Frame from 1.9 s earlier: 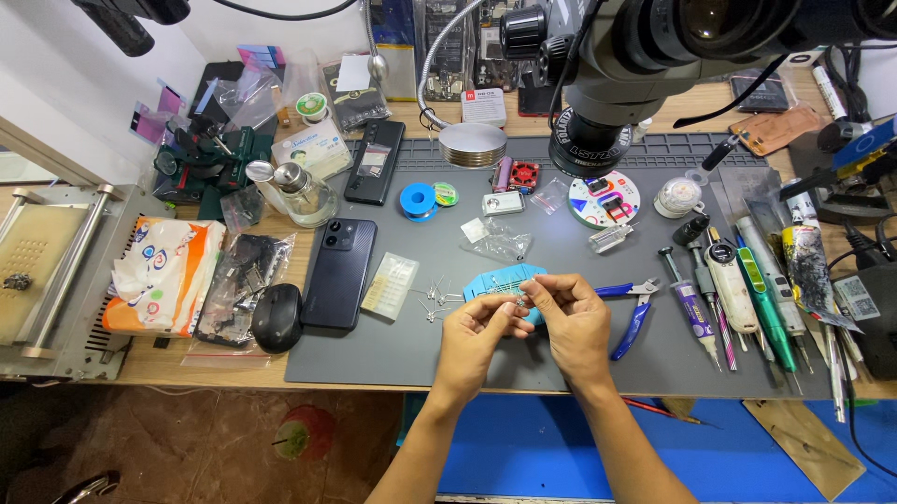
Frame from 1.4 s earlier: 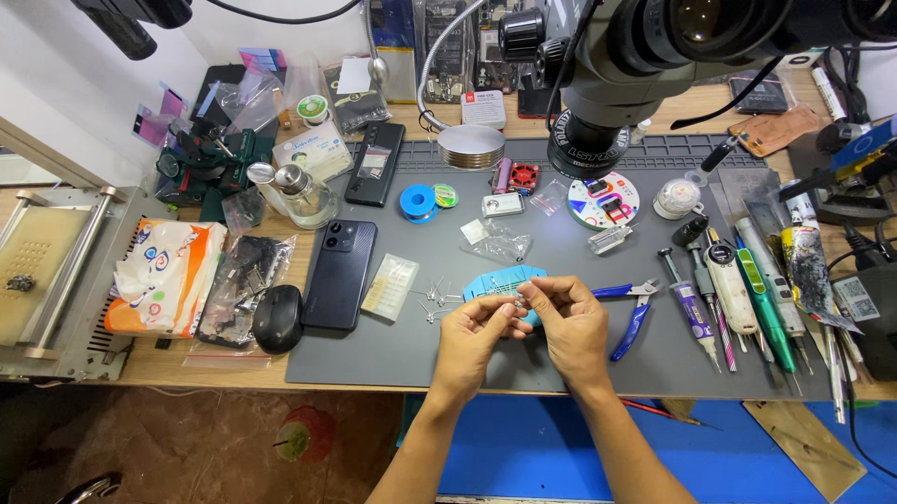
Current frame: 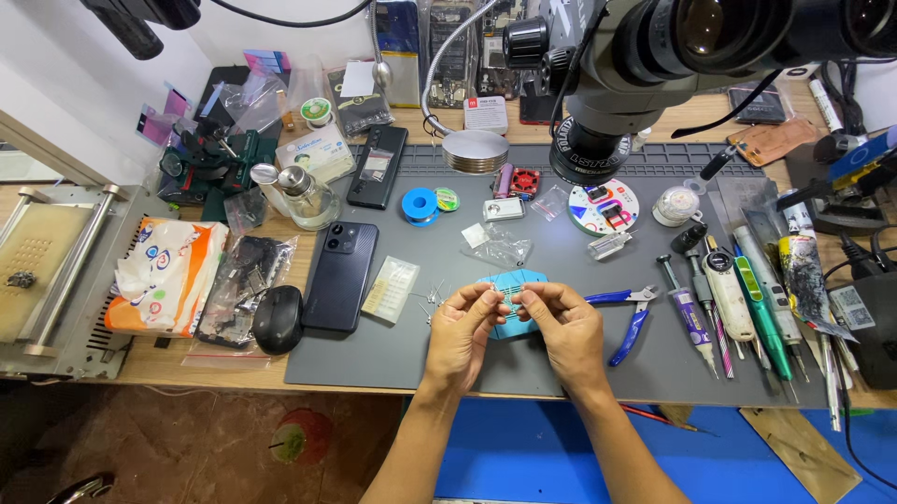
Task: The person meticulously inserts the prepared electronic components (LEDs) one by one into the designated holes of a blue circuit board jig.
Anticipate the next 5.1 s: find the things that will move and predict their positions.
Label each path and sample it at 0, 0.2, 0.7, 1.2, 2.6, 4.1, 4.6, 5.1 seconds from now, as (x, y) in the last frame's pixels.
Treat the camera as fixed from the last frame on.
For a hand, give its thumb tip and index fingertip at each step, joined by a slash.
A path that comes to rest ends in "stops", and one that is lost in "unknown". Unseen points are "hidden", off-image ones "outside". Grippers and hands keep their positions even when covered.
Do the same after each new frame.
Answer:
left hand: (491, 293)/(492, 287) (499, 297)/(499, 290) (504, 301)/(505, 296) (514, 310)/(513, 303) (504, 306)/(507, 298) stops
right hand: (523, 292)/(523, 286) (513, 299)/(515, 292) (505, 313)/(507, 305) (519, 306)/(519, 294) (518, 303)/(519, 301) (524, 304)/(521, 306) (522, 305)/(519, 307) (547, 292)/(542, 299)

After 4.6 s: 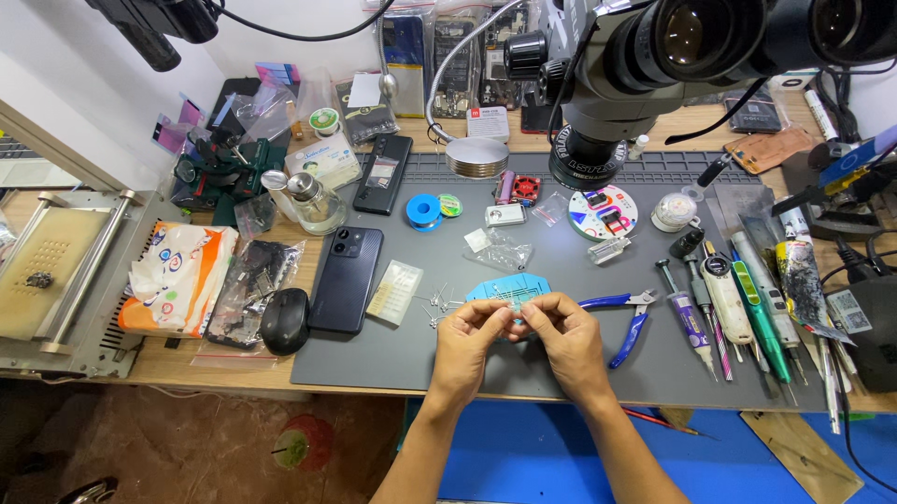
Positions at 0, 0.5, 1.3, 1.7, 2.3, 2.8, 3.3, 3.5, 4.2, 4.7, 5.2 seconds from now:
right hand: (522, 307)/(520, 310) (547, 295)/(542, 302) (523, 313)/(518, 308) (528, 310)/(522, 312) (526, 307)/(521, 316) (518, 314)/(516, 319) (523, 313)/(523, 314) (525, 312)/(525, 314) (523, 313)/(522, 314) (518, 315)/(519, 314) (529, 309)/(525, 312)

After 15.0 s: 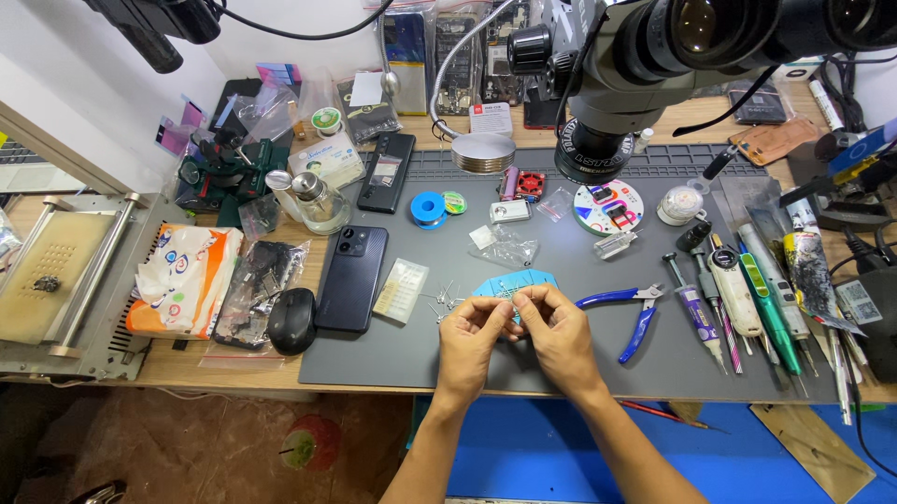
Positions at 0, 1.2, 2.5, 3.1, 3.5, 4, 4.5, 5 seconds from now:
small clear LEDs with wire leads: (512, 301) (515, 314) (515, 307) (522, 316) (522, 316) (526, 319) stops
left hand: (508, 305)/(509, 302) (511, 313)/(516, 316) (509, 311)/(514, 312) (514, 316)/(518, 316) (513, 313)/(516, 313) (522, 320)/(524, 319) (516, 318)/(520, 318) (525, 326)/(529, 323)
right hand: (520, 296)/(513, 300) (527, 315)/(532, 316) (540, 300)/(533, 295) (532, 317)/(533, 320) (534, 316)/(536, 315) (533, 321)/(550, 334) (543, 320)/(540, 314) (530, 325)/(547, 337)

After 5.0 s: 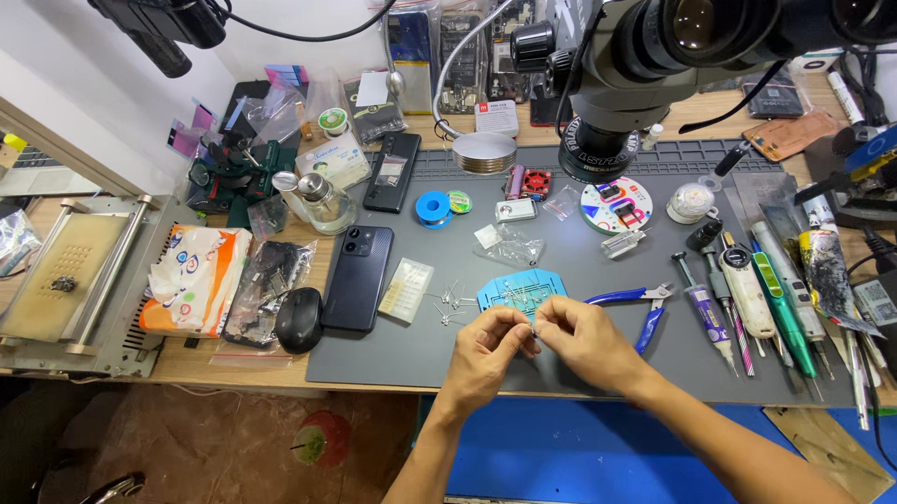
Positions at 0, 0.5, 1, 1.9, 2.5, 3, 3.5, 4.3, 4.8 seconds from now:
small clear LEDs with wire leads: (531, 325) (526, 320) (529, 326) (530, 322) (527, 321) (522, 330) (525, 333) (516, 309) (524, 319)
left hand: (527, 326)/(531, 323) (517, 320)/(523, 321) (525, 325)/(529, 323) (522, 318)/(526, 322) (521, 327)/(524, 310) (518, 332)/(521, 321) (520, 335)/(523, 327) (508, 310)/(520, 306) (512, 319)/(516, 313)
right hand: (532, 325)/(549, 337) (542, 323)/(537, 320) (532, 329)/(534, 330) (532, 326)/(537, 335) (531, 323)/(535, 334) (523, 332)/(526, 342) (528, 340)/(532, 351) (523, 305)/(526, 310) (531, 322)/(527, 317)

